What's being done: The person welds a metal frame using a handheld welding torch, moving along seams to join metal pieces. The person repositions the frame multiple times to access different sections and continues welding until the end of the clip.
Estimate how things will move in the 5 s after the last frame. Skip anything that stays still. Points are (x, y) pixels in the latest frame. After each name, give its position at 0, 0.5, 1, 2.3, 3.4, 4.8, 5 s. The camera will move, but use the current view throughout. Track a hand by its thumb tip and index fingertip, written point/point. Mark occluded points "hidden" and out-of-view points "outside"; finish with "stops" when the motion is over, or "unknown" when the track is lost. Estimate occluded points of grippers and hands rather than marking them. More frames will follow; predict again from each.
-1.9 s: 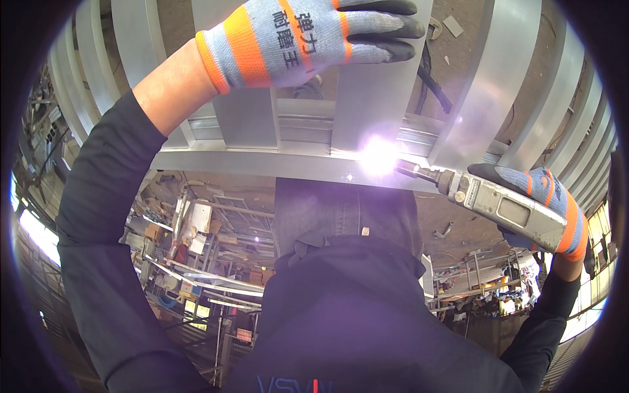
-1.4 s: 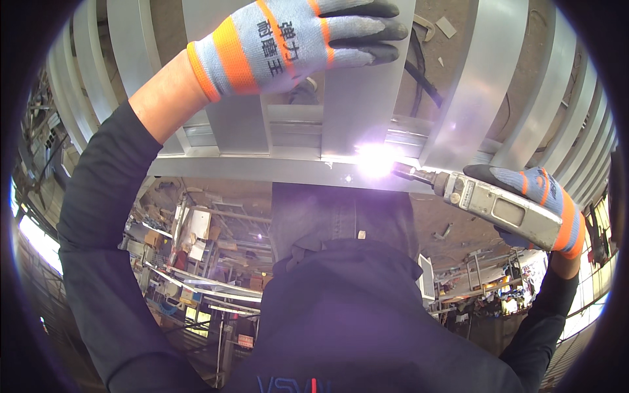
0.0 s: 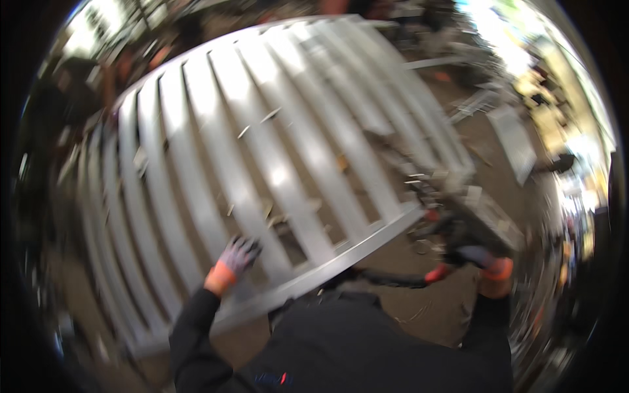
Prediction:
handheld laser welding torch: (479, 209) (363, 203) (349, 231) (332, 242) (333, 245) (340, 245) (338, 245)
left hand: (252, 264)/(260, 249) (279, 258)/(291, 229) (287, 262)/(297, 236) (287, 260)/(296, 235) (254, 225)/(277, 217) (275, 238)/(279, 220) (276, 238)/(280, 221)
right hand: (452, 258)/(442, 223) (375, 217)/(349, 199) (362, 238)/(335, 229) (346, 243)/(320, 243) (343, 247)/(326, 247) (354, 246)/(331, 246) (352, 246)/(326, 245)

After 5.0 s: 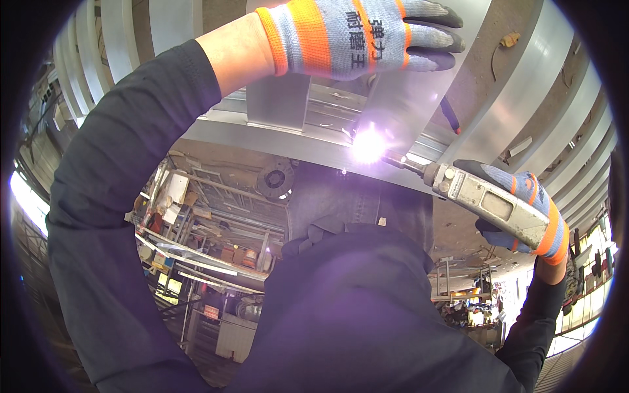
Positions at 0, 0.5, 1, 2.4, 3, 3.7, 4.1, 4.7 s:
handheld laser welding torch: (480, 197) (481, 202) (483, 205) (483, 208) (498, 220) (551, 327) (547, 261) (523, 225)
left hand: (409, 52)/(449, 35) (400, 47)/(451, 35) (399, 53)/(444, 45) (400, 29)/(452, 42) (357, 65)/(414, 60) (417, 136)/(471, 125) (422, 139)/(467, 128) (427, 128)/(471, 128)
right hand: (486, 227)/(468, 172) (486, 227)/(472, 174) (488, 227)/(472, 180) (484, 234)/(474, 183) (496, 247)/(500, 215) (533, 336)/(557, 316) (538, 277)/(547, 238) (522, 244)/(516, 200)

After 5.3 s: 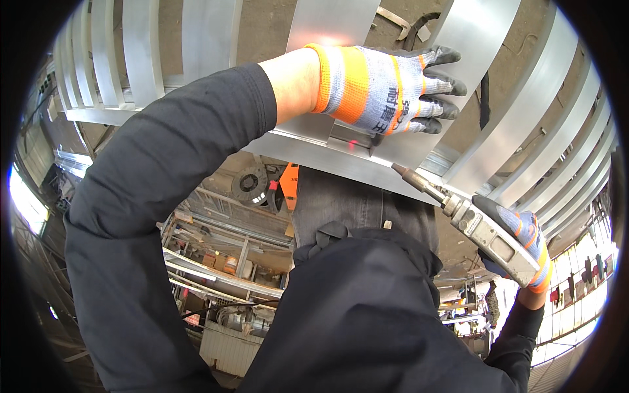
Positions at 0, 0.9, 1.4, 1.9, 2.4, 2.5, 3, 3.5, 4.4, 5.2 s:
handheld laser welding torch: (482, 232) (480, 258) (508, 175) (482, 138) (500, 139) (501, 141) stops
left hand: (400, 114)/(427, 112) (389, 123)/(407, 130) (318, 117)/(355, 119) (337, 120)/(373, 128) (335, 125)/(367, 130) (339, 127)/(366, 133) (355, 130)/(371, 129) (356, 130)/(375, 129) (358, 128)/(380, 130) (345, 127)/(369, 124)
right hand: (484, 248)/(481, 204) (487, 242)/(491, 200) (486, 184)/(520, 167) (475, 152)/(508, 132) (479, 146)/(508, 132) (479, 146)/(508, 134) (480, 143)/(506, 133) (479, 146)/(504, 136) stops

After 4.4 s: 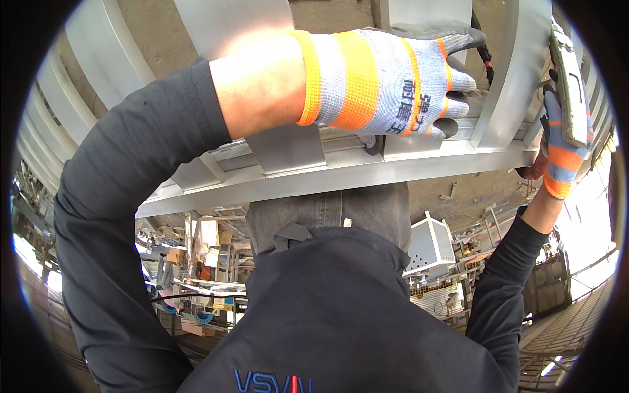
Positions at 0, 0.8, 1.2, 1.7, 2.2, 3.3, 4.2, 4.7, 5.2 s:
handheld laser welding torch: (569, 83) (569, 83) (568, 83) (569, 83) (603, 133) (501, 180) stops
left hand: (424, 114)/(447, 107) (406, 118)/(428, 102) (407, 111)/(425, 90) (407, 122)/(429, 119) (392, 93)/(412, 90) (363, 116)/(388, 107) (375, 115)/(399, 106) (370, 122)/(402, 110) (363, 123)/(412, 94)
right hand: (548, 91)/(565, 75) (549, 91)/(560, 73) (548, 92)/(557, 74) (548, 92)/(558, 73) (581, 148)/(585, 126) (520, 210)/(484, 149) (521, 201)/(481, 152) (519, 207)/(481, 156) (515, 211)/(474, 157)

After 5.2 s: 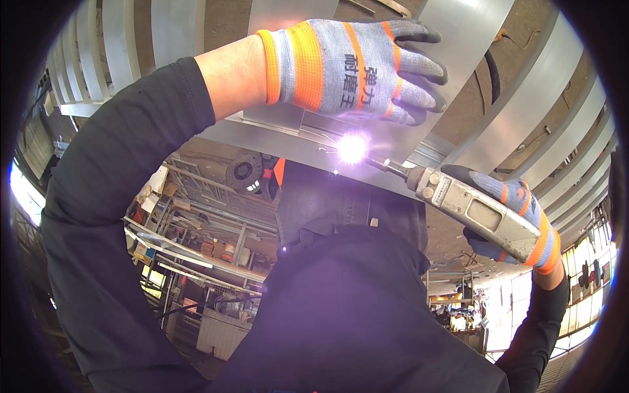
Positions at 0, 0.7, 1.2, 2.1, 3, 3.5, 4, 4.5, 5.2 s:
handheld laser welding torch: (469, 206) (471, 213) (475, 217) (480, 223) (486, 225) (490, 229) (492, 234) (531, 308) (544, 298)
left hand: (375, 112)/(425, 108) (378, 111)/(428, 118) (366, 113)/(422, 126) (385, 35)/(432, 47) (391, 10)/(442, 40) (393, 12)/(439, 38) (404, 92)/(458, 96) (467, 132)/(497, 133) (430, 152)/(470, 142)
right hand: (472, 236)/(453, 178) (476, 234)/(461, 183) (480, 239)/(473, 188) (486, 251)/(475, 196) (489, 255)/(485, 200) (491, 257)/(490, 204) (493, 253)/(496, 209) (509, 326)/(528, 312) (533, 310)/(553, 276)

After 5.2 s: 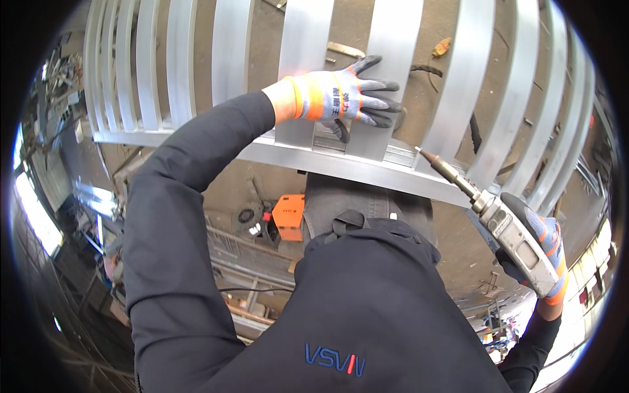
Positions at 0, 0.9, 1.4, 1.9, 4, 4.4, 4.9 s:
handheld laser welding torch: (508, 232) (464, 200) (445, 187) (443, 181) (462, 197) stops
left hand: (342, 139)/(378, 124) (363, 133)/(388, 132) (366, 122)/(389, 120) (362, 138)/(392, 130) (385, 123)/(410, 114) (379, 122)/(411, 116) (384, 118)/(412, 112)
right hand: (502, 253)/(504, 200) (472, 221)/(453, 177) (453, 207)/(428, 167) (453, 207)/(428, 167) (471, 222)/(448, 176) stops

